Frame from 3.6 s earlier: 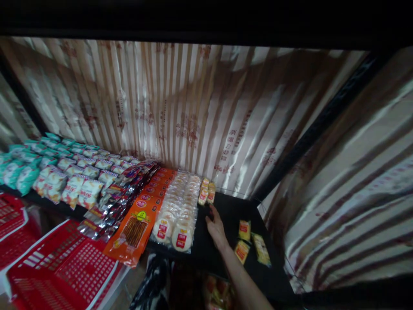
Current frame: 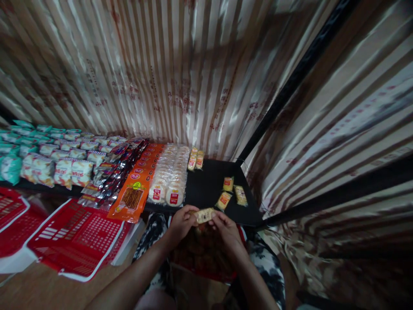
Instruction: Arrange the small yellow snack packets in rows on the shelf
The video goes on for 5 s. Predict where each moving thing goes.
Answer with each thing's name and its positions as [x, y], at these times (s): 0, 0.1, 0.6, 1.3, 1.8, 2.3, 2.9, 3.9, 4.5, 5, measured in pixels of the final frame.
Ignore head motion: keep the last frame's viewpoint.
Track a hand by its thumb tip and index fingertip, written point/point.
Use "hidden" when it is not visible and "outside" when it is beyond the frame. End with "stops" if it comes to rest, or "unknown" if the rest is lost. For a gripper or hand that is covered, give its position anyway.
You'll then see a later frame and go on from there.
small yellow snack packet: [205, 215] [204, 213] [204, 205] [209, 198] [209, 194] [207, 187] [207, 173] [199, 163] [199, 166] [199, 166]
left hand: [199, 215]/[198, 212] [199, 214]/[196, 210] [198, 204]/[198, 206] [199, 191]/[201, 194] [199, 188]/[200, 184] [202, 186]/[200, 181] [205, 181]/[205, 175] [201, 165]/[200, 162] [204, 171]/[205, 166] [207, 232]/[211, 223]
right hand: [211, 215]/[209, 213] [211, 211]/[209, 208] [210, 200]/[208, 198] [218, 199]/[219, 198] [218, 199]/[218, 196] [218, 189]/[220, 186] [209, 172]/[212, 170] [201, 166]/[202, 162] [203, 169]/[206, 164] [206, 220]/[205, 212]

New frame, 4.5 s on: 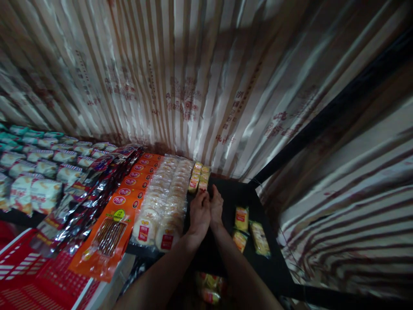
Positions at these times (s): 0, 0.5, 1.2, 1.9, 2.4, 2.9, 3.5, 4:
small yellow snack packet: hidden hidden hidden hidden hidden [189, 300] [198, 254] [200, 206]
left hand: [209, 200]/[210, 194] outside/[219, 302] [183, 273]/[187, 260] [188, 271]/[190, 269] unknown
right hand: [207, 193]/[211, 186] [210, 287]/[208, 268] [201, 271]/[199, 267] unknown

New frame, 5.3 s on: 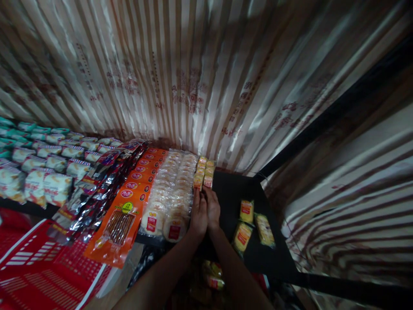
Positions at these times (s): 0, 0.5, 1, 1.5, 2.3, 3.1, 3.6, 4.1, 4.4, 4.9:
small yellow snack packet: hidden hidden hidden hidden hidden [211, 257] [211, 209] [208, 189] stops
left hand: [202, 199]/[200, 188] [203, 199]/[200, 188] [208, 272]/[216, 266] [204, 295]/[209, 288] [207, 278]/[211, 272] [204, 278]/[206, 262] [210, 230]/[208, 215] [209, 206]/[208, 197] stops
right hand: [205, 197]/[201, 188] [209, 200]/[208, 189] [214, 269]/[206, 254] [216, 280]/[210, 265] [215, 274]/[210, 262] [217, 275]/[217, 255] [214, 214]/[217, 203] [212, 197]/[212, 187] [211, 195]/[213, 187] [210, 193]/[212, 186]

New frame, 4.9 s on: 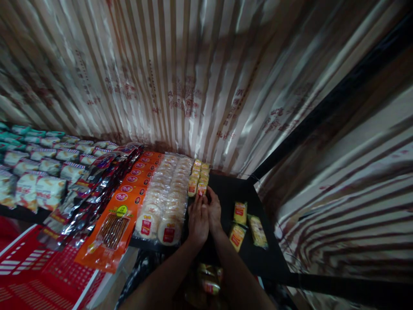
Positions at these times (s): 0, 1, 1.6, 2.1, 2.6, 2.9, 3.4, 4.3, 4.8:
small yellow snack packet: hidden hidden hidden hidden hidden hidden [209, 247] [195, 194] [194, 192]
right hand: [205, 195]/[207, 188] [217, 289]/[212, 271] [215, 296]/[211, 279] [228, 272]/[228, 270] [210, 293]/[199, 273] [205, 302]/[200, 280] [207, 260]/[209, 246] [195, 199]/[198, 192] [195, 197]/[198, 197]

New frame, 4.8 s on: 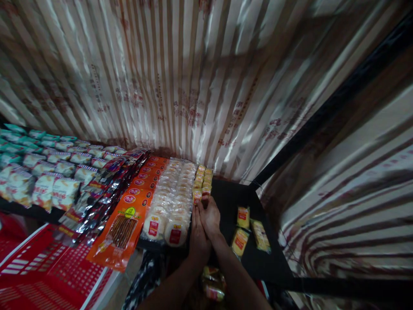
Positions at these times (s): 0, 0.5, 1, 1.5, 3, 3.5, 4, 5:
left hand: [209, 228]/[199, 207] [206, 223]/[199, 206] [204, 231]/[204, 215] outside/[202, 305] [187, 278]/[187, 261] [187, 286]/[188, 262] [191, 301]/[198, 282] [189, 279]/[194, 269]
right hand: [200, 200]/[202, 201] [207, 206]/[204, 200] [212, 216]/[206, 210] [205, 295]/[198, 284] unknown

